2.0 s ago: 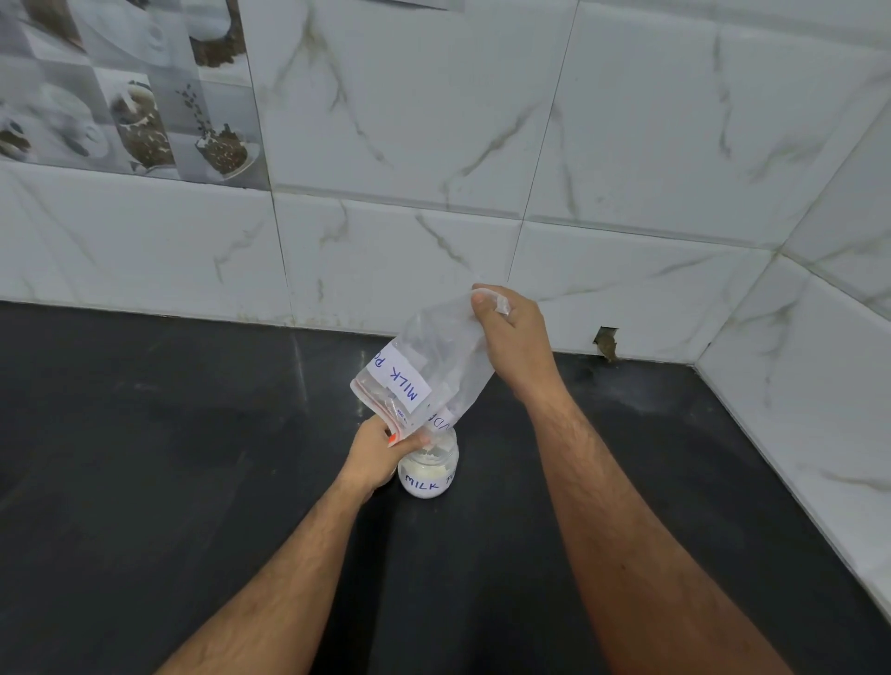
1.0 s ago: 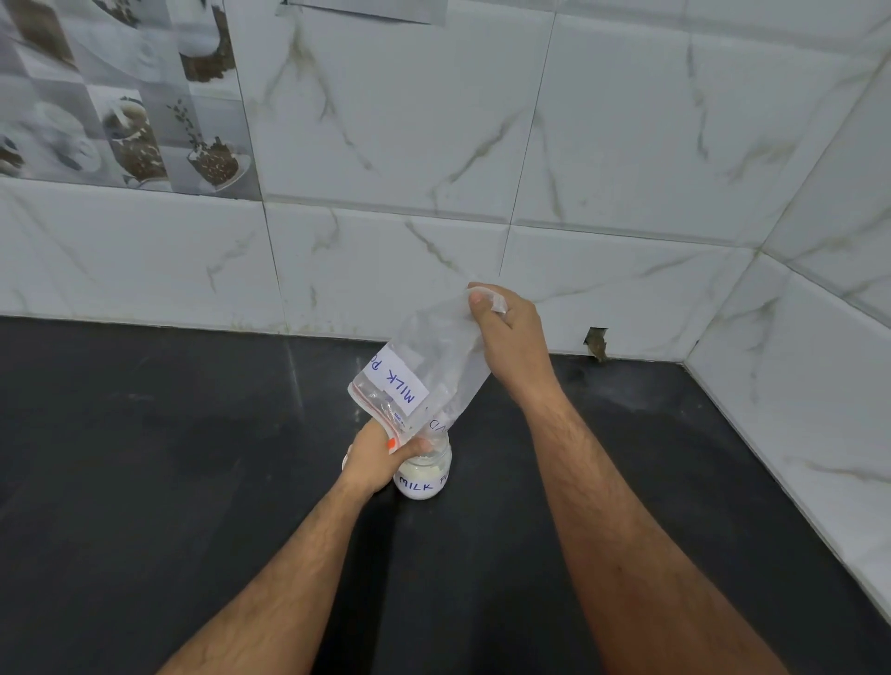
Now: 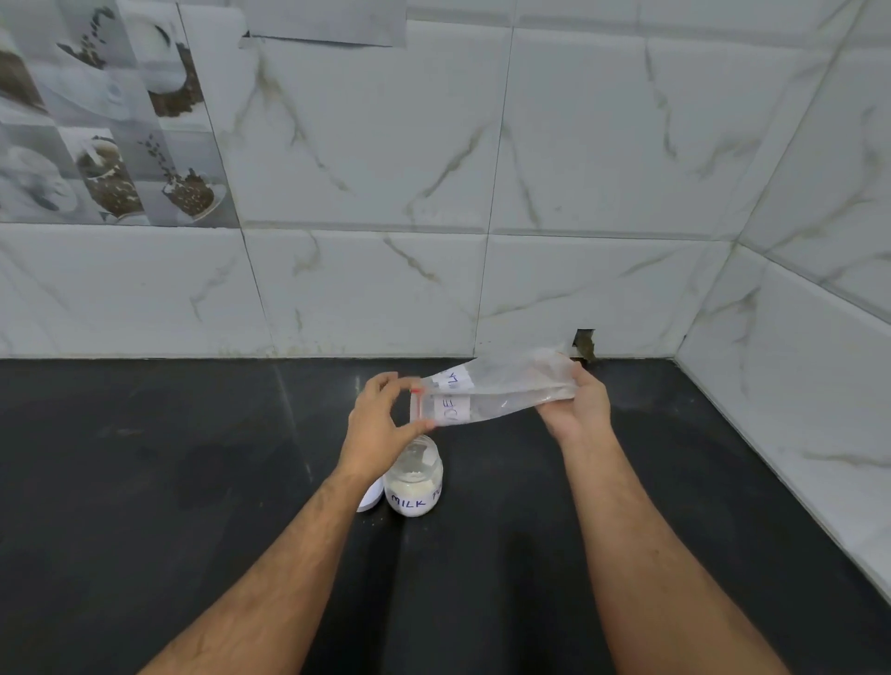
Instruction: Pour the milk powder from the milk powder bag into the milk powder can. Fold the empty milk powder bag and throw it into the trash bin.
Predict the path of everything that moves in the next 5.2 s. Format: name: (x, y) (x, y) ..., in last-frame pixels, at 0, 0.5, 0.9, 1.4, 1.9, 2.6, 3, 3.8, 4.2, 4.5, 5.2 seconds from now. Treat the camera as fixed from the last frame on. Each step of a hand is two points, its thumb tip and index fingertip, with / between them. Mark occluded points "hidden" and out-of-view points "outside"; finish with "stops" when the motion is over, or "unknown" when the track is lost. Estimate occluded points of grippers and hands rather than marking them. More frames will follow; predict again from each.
clear zip bag labeled milk powder: (494, 385) (473, 375) (476, 367) (512, 340) (529, 362) (568, 469) (564, 513) (562, 512) (558, 523) (557, 519) (544, 521)
left hand: (435, 426)/(419, 384) (463, 329)/(453, 334) (464, 290)/(455, 272) (445, 340)/(448, 347) (457, 356)/(456, 372) (511, 454)/(512, 465) (511, 509)/(490, 497) (498, 558)/(493, 562) (488, 587)/(481, 590) (493, 558)/(478, 579) (482, 490)/(483, 490)
right hand: (551, 367)/(546, 356) (560, 340)/(572, 347) (515, 311)/(502, 319) (571, 299)/(559, 295) (599, 319)/(587, 317) (618, 422)/(611, 420) (619, 480)/(633, 486) (627, 566)/(624, 578) (638, 580)/(643, 588) (627, 584)/(635, 589) (616, 515)/(623, 507)

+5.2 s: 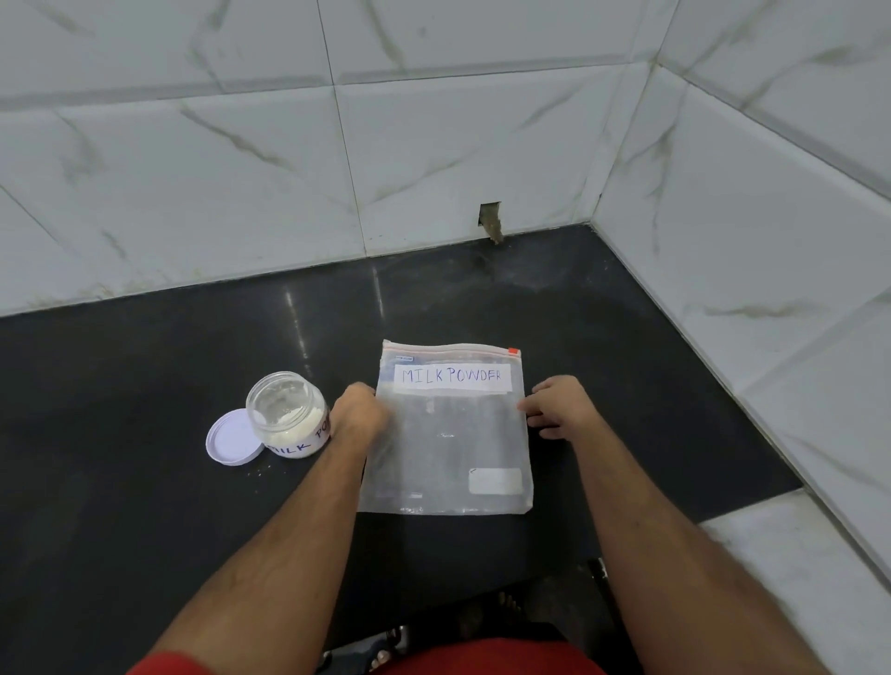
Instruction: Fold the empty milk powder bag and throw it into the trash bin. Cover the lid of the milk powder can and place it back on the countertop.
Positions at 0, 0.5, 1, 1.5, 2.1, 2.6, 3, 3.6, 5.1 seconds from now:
clear zip bag labeled milk powder: (450, 431) (453, 428) (489, 390) (624, 509) outside outside outside outside hidden
left hand: (381, 414)/(384, 412) (395, 405)/(397, 400) (409, 378)/(409, 372) (489, 422)/(541, 478) (722, 603)/(715, 586) outside outside outside (542, 618)/(507, 517)
right hand: (522, 412)/(530, 401) (515, 417)/(517, 397) (570, 392)/(567, 378) (729, 494)/(743, 496) outside outside outside outside (564, 576)/(594, 498)

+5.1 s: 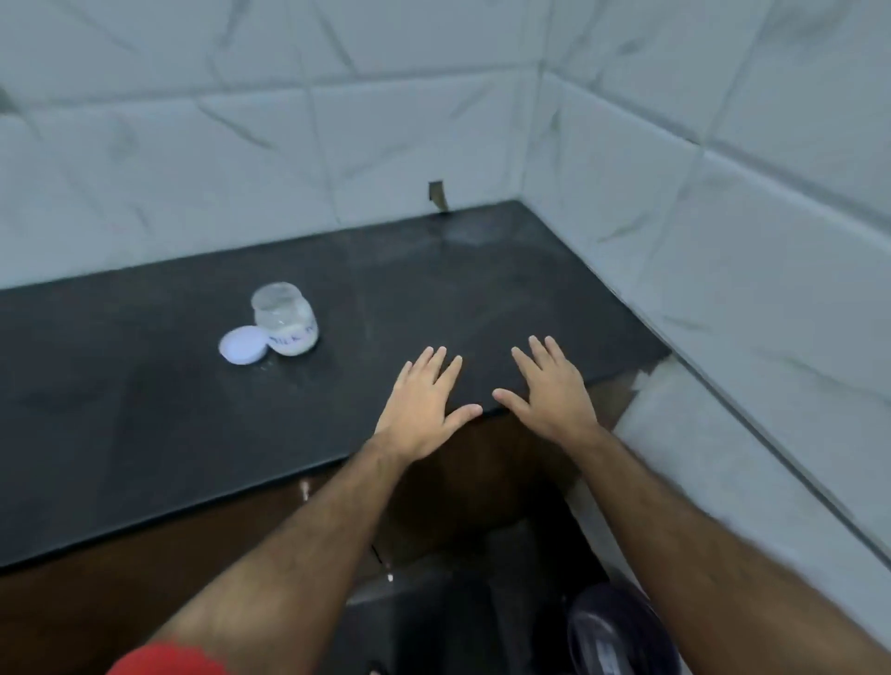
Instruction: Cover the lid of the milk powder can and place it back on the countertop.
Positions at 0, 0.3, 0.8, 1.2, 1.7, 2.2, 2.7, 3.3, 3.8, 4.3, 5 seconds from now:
clear milk powder jar: (285, 320) (285, 320) (285, 320) (285, 320) (297, 320) (299, 310) (334, 287) (362, 263) (365, 246) stops
round pale lavender jar lid: (244, 345) (244, 345) (244, 345) (244, 345) (265, 344) (273, 342) (288, 287) (330, 218) (350, 210) stops
left hand: (477, 400)/(455, 353) (353, 363)/(328, 318) (283, 336)/(249, 308) (277, 355)/(240, 321) (275, 354)/(254, 318) (285, 357)/(274, 326) (296, 266)/(282, 278) (338, 203)/(315, 214) (353, 183)/(359, 208) (361, 188)/(362, 213) (349, 211)/(331, 205)
right hand: (494, 385)/(516, 344) (386, 356)/(411, 310) (330, 330)/(343, 285) (321, 353)/(335, 303) (292, 353)/(316, 303) (291, 339)/(311, 303) (325, 311)/(346, 280) (351, 281)/(368, 251) (356, 254)/(366, 237) (345, 253)/(362, 228) (347, 259)/(370, 227)

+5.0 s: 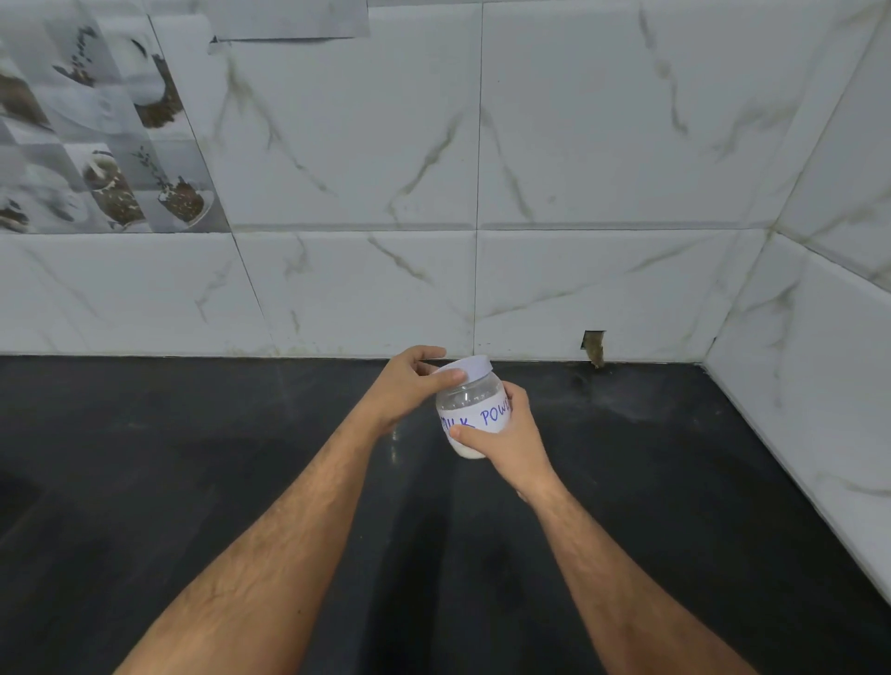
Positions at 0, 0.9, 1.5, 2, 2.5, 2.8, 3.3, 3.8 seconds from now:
clear milk powder jar: (473, 412) (469, 410) (470, 414) (451, 437) (439, 463) (451, 487) (493, 463) (511, 412)
round pale lavender jar lid: (464, 369) (464, 364) (470, 364) (452, 389) (439, 418) (454, 448) (493, 430) (510, 386)
left hand: (466, 375)/(449, 355) (490, 365)/(461, 345) (495, 367)/(472, 357) (474, 374)/(450, 362) (413, 433)/(424, 438) (430, 466)/(435, 448) (473, 448)/(472, 429) (496, 410)/(492, 389)
right hand: (449, 432)/(488, 387) (441, 428)/(479, 382) (440, 426)/(482, 378) (428, 457)/(457, 406) (421, 482)/(458, 436) (440, 511)/(464, 459) (503, 489)/(512, 448) (521, 435)/(525, 398)

